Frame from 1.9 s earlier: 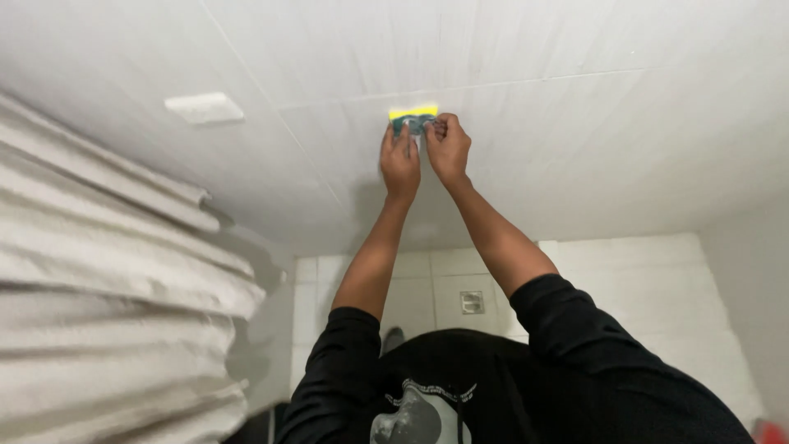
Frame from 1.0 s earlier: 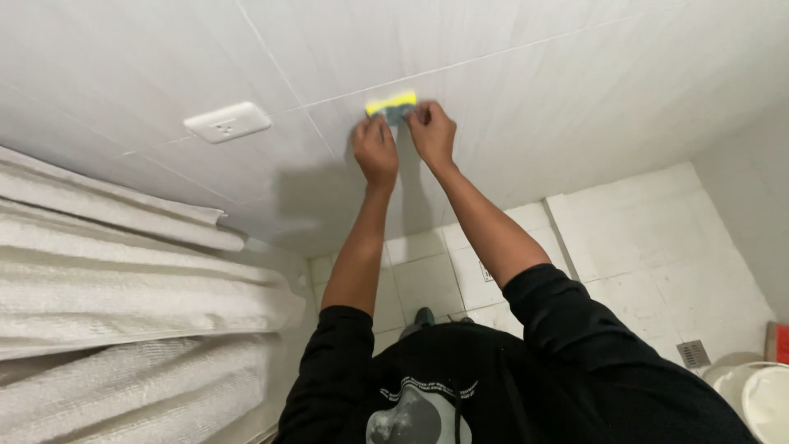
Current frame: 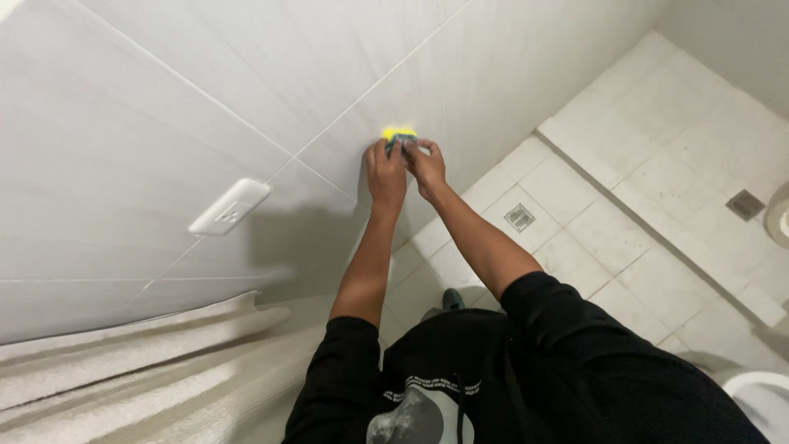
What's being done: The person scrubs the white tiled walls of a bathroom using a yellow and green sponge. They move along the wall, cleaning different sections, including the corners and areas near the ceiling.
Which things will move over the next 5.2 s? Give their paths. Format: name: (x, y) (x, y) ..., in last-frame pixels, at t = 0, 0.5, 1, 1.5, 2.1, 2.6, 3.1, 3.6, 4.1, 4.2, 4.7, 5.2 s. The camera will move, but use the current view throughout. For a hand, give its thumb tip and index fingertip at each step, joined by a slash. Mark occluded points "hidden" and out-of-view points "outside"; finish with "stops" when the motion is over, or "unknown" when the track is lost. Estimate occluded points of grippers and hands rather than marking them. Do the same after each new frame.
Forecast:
yellow and green sponge: (399, 138) (427, 100) (480, 54) (477, 63) (492, 51) (512, 67) (515, 48) (533, 13) (547, 7) outside outside outside
left hand: (395, 146)/(398, 142) (421, 111)/(428, 106) (474, 62)/(482, 56) (475, 71)/(483, 64) (492, 67)/(498, 57) (509, 43)/(523, 10) (504, 52)/(523, 12) (504, 42)/(518, 13) (502, 47)/(521, 11) (500, 49)/(520, 12) (502, 42)/(517, 8) (448, 50)/(470, 16)
right hand: (406, 142)/(414, 139) (426, 110)/(444, 106) (479, 58)/(497, 53) (480, 73)/(496, 65) (489, 66)/(506, 58) (504, 65)/(518, 51) (510, 57)/(521, 46) (531, 17)/(546, 16) (547, 0)/(555, 2) outside outside outside

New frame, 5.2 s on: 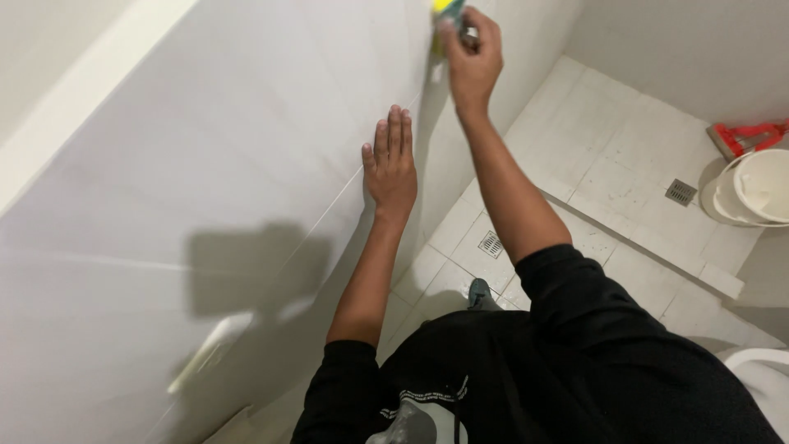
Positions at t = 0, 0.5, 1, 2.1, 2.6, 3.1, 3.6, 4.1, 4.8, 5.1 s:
yellow and green sponge: (448, 17) (389, 81) (352, 118) (445, 69) outside outside outside outside outside outside
left hand: (390, 140)/(405, 111) (382, 173)/(386, 147) (385, 183)/(386, 152) (399, 149)/(408, 121) (426, 107)/(440, 74) (457, 81)/(471, 43) (478, 54)/(495, 18) (494, 34)/outside (516, 3)/outside outside
right hand: (444, 30)/(460, 15) (390, 102)/(402, 88) (364, 126)/(373, 110) (442, 75)/(451, 67) (479, 17)/(489, 5) (497, 8)/outside outside outside outside outside

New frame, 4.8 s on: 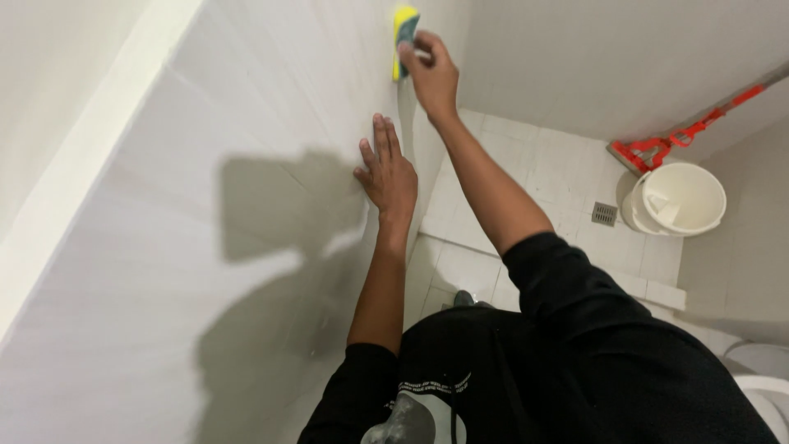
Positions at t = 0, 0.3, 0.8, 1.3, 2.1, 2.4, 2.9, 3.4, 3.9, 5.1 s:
yellow and green sponge: (404, 39) (418, 61) (409, 63) (376, 70) (350, 139) (363, 174) (392, 170) (410, 145) (414, 125) (375, 128)
left hand: (384, 156)/(384, 117) (393, 146)/(386, 109) (396, 153)/(384, 117) (389, 190)/(370, 156) (375, 245)/(349, 215) (377, 243)/(350, 215) (369, 200)/(372, 174) (389, 155)/(391, 132) (394, 151)/(395, 123) (380, 201)/(374, 171)
right hand: (404, 51)/(413, 38) (416, 58)/(423, 57) (405, 67)/(413, 60) (375, 86)/(386, 69) (346, 147)/(354, 131) (362, 179)/(369, 166) (387, 168)/(396, 165) (404, 139)/(414, 141) (411, 122)/(420, 123) (374, 133)/(384, 120)

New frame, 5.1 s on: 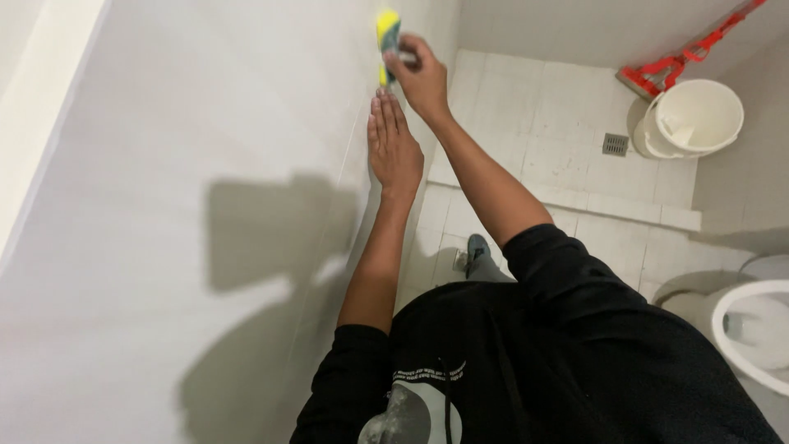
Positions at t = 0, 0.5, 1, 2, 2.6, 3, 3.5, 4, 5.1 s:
yellow and green sponge: (388, 44) (377, 102) (455, 114) outside outside outside outside outside outside
left hand: (398, 130)/(390, 95) (392, 151)/(385, 120) (455, 133)/(437, 106) outside outside outside outside outside outside
right hand: (389, 49)/(396, 36) (385, 121)/(392, 98) (459, 118)/(466, 103) outside outside outside outside outside outside

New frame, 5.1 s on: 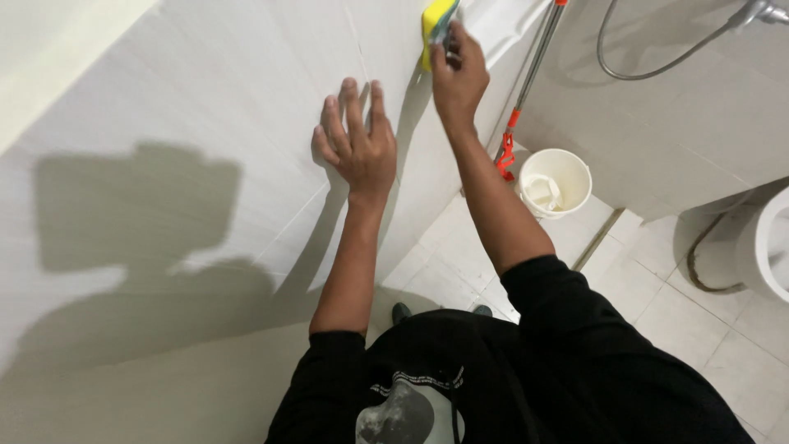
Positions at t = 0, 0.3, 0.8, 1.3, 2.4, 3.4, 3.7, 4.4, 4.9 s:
yellow and green sponge: (439, 27) (423, 44) (438, 29) (443, 16) (298, 106) (340, 72) (419, 4) outside outside
left hand: (373, 103)/(373, 85) (371, 111)/(368, 83) (372, 122)/(365, 85) (401, 110)/(408, 80) (312, 162)/(273, 151) (337, 133)/(331, 103) (398, 76)/(412, 35) (468, 52)/(476, 12) (469, 44)/(482, 1)
right hand: (433, 54)/(448, 30) (423, 66)/(436, 47) (431, 54)/(446, 31) (437, 36)/(457, 15) (325, 109)/(321, 94) (355, 80)/(351, 59) (425, 29)/(432, 0) outside outside

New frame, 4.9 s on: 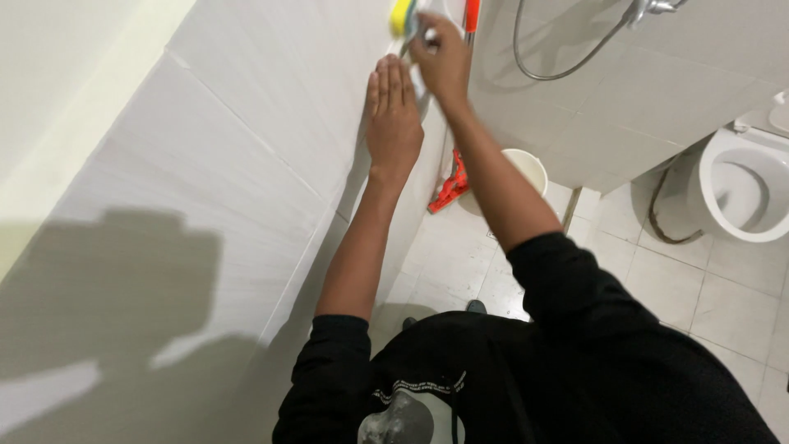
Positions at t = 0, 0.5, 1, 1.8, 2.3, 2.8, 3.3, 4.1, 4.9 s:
yellow and green sponge: (406, 17) (425, 5) (434, 19) (403, 97) (408, 78) (434, 82) (432, 97) (437, 72) (412, 117)
left hand: (401, 101)/(403, 62) (404, 95)/(409, 55) (421, 106)/(416, 76) (412, 122)/(417, 121) (410, 122)/(410, 106) (402, 120)/(405, 116) (406, 129)/(407, 116) (404, 121)/(405, 107) (398, 139)/(400, 131)
right hand: (417, 35)/(418, 11) (431, 14)/(430, 4) (437, 43)/(437, 16) (428, 94)/(411, 87) (433, 78)/(417, 71) (431, 92)/(440, 88) (419, 105)/(420, 104) (426, 82)/(424, 75) (415, 129)/(422, 109)

